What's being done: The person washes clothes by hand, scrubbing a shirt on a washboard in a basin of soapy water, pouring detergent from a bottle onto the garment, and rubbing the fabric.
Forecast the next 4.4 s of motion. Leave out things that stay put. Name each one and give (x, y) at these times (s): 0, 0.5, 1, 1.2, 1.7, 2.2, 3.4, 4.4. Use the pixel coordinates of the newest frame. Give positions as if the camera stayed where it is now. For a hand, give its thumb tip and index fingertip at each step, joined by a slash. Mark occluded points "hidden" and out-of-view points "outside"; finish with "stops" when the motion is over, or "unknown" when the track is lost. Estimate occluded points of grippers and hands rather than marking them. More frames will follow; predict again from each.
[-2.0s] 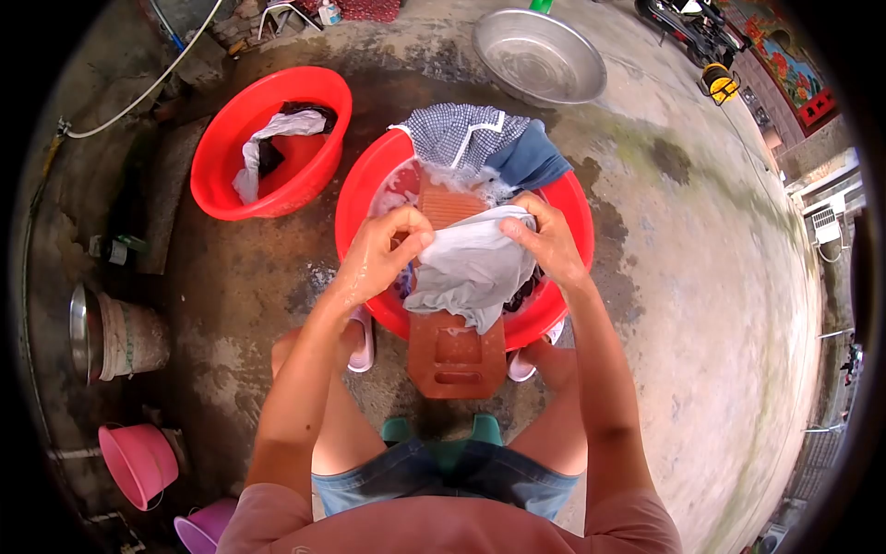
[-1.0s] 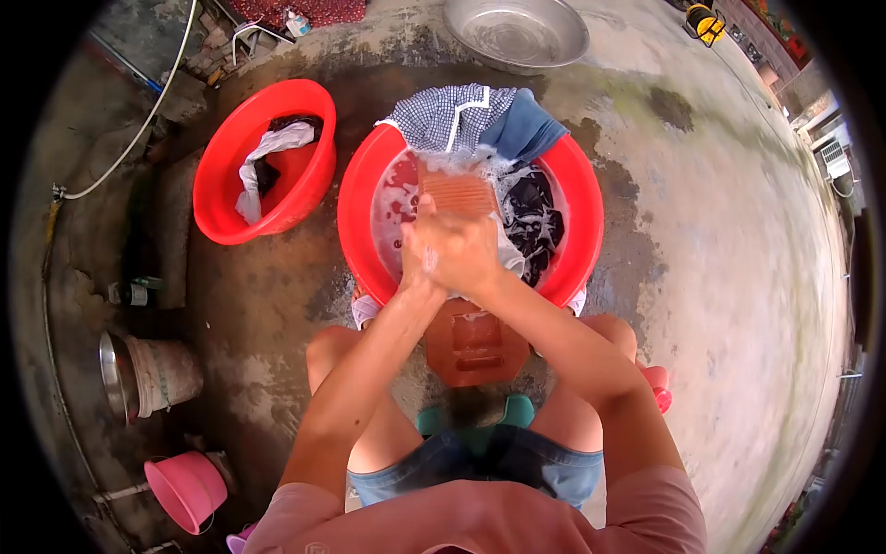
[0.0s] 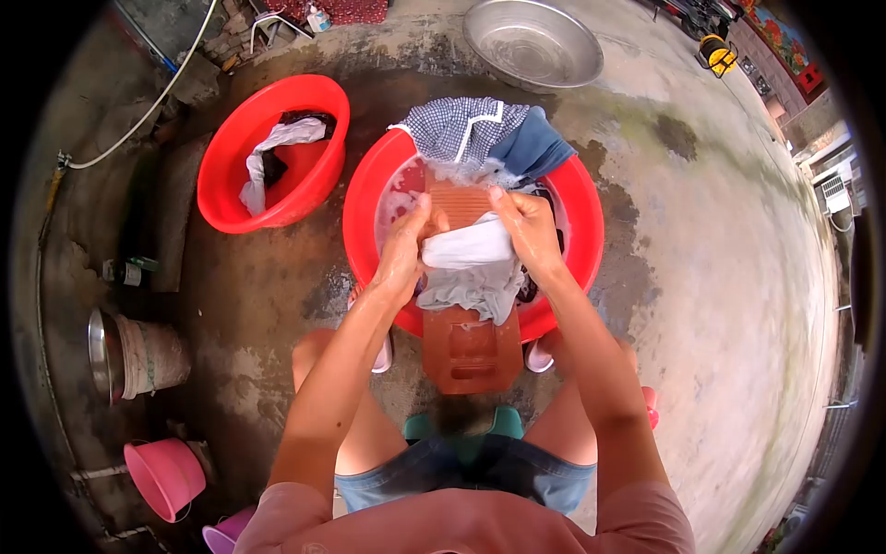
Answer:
light grey wet shirt: (469, 263) (458, 257) (521, 272) (479, 282) (450, 271) (434, 269) (489, 271) (485, 257)
left hand: (421, 199)/(452, 229) (409, 207)/(416, 210) (445, 188)/(459, 205) (440, 201)/(454, 218) (405, 186)/(410, 208) (376, 190)/(390, 219) (441, 195)/(454, 209) (415, 189)/(441, 201)
right hand: (489, 190)/(497, 226) (486, 245)/(500, 239) (399, 280)/(419, 277) (433, 233)/(447, 233) (461, 250)/(471, 236) (449, 283)/(461, 272) (440, 212)/(456, 226) (405, 277)/(406, 256)

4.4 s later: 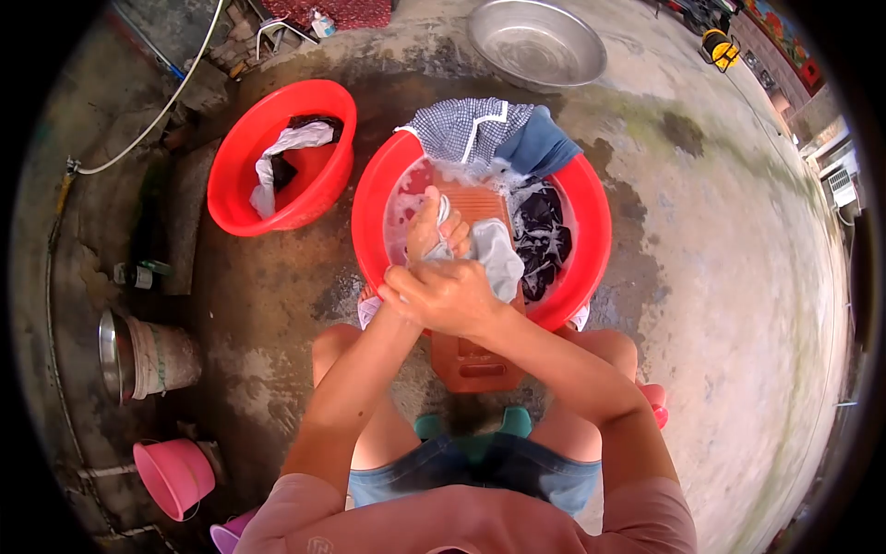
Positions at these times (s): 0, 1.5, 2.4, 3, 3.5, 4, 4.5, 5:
light grey wet shirt: (487, 252) (445, 263) (472, 266) (473, 304) (478, 270) (464, 263) (466, 277) (475, 268)
left hand: (419, 187)/(444, 198) (401, 199)/(425, 196) (446, 225)/(452, 226) (449, 199)/(472, 202) (443, 204)/(475, 209) (432, 208)/(446, 220) (444, 205)/(470, 204) (426, 202)/(473, 209)
right hand: (408, 272)/(408, 251) (432, 244)/(440, 228) (482, 212)/(489, 220) (426, 244)/(439, 252) (477, 193)/(483, 215) (457, 222)/(470, 217) (446, 214)/(462, 225) (472, 197)/(475, 214)

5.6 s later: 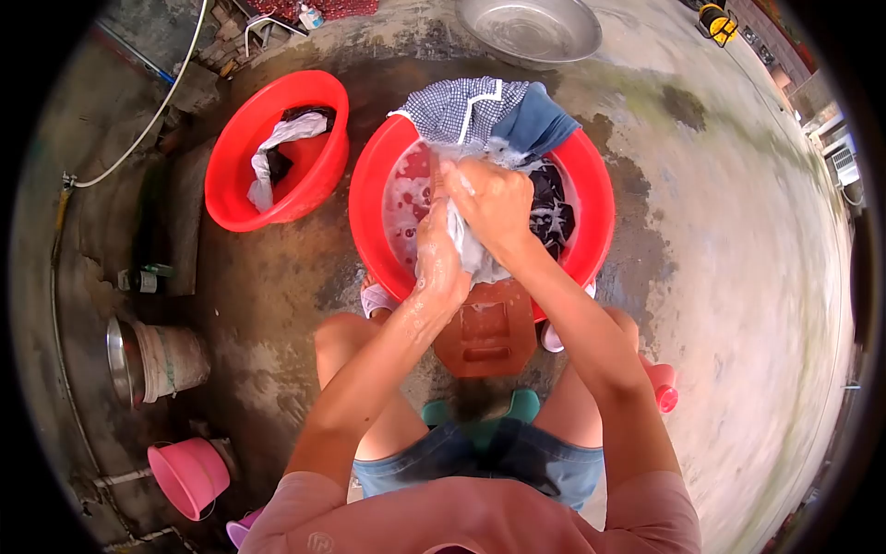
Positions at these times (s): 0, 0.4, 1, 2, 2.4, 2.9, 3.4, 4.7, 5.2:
light grey wet shirt: (472, 249) (436, 218) (459, 236) (452, 236) (453, 226) (460, 233) (461, 242) (512, 221) (456, 282)
left hand: (433, 195)/(459, 190) (439, 189)/(454, 192) (454, 200)/(465, 198) (453, 202)/(467, 204) (408, 185)/(439, 189) (448, 192)/(464, 212) (435, 182)/(456, 183) (427, 291)/(426, 269) (321, 219)/(349, 199)
right hand: (431, 195)/(453, 208) (425, 236)/(437, 239) (444, 181)/(467, 202) (446, 190)/(466, 208) (486, 169)/(494, 209) (465, 189)/(467, 195) (420, 205)/(446, 226) (634, 119)/(623, 95) (620, 183)/(582, 93)

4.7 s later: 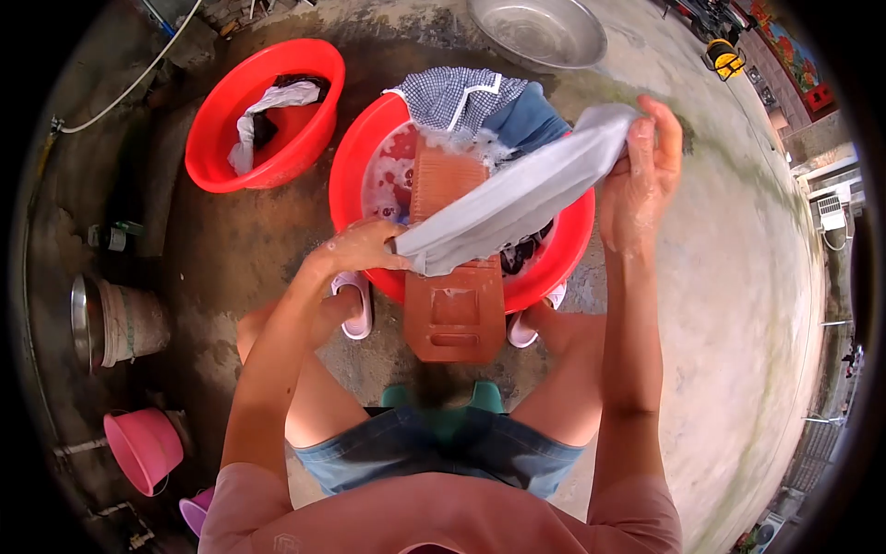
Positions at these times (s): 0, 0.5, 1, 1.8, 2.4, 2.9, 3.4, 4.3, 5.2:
light grey wet shirt: (508, 201) (464, 242) (469, 231) (444, 194) (427, 196) (447, 163) (458, 207) (449, 174) (427, 214)
left hand: (407, 266)/(407, 244) (329, 158)/(359, 146) (391, 255)/(386, 229) (432, 165)/(455, 160) (339, 136)/(374, 142) (412, 142)/(437, 148) (419, 149)/(431, 150) (427, 163)/(453, 163) (394, 152)/(436, 162)
right hand: (645, 118)/(637, 97) (643, 161)/(609, 83) (539, 181)/(541, 191) (422, 188)/(431, 189) (513, 154)/(506, 140) (420, 150)/(433, 174) (500, 131)/(483, 149) (389, 190)/(405, 201) (457, 169)/(440, 176)

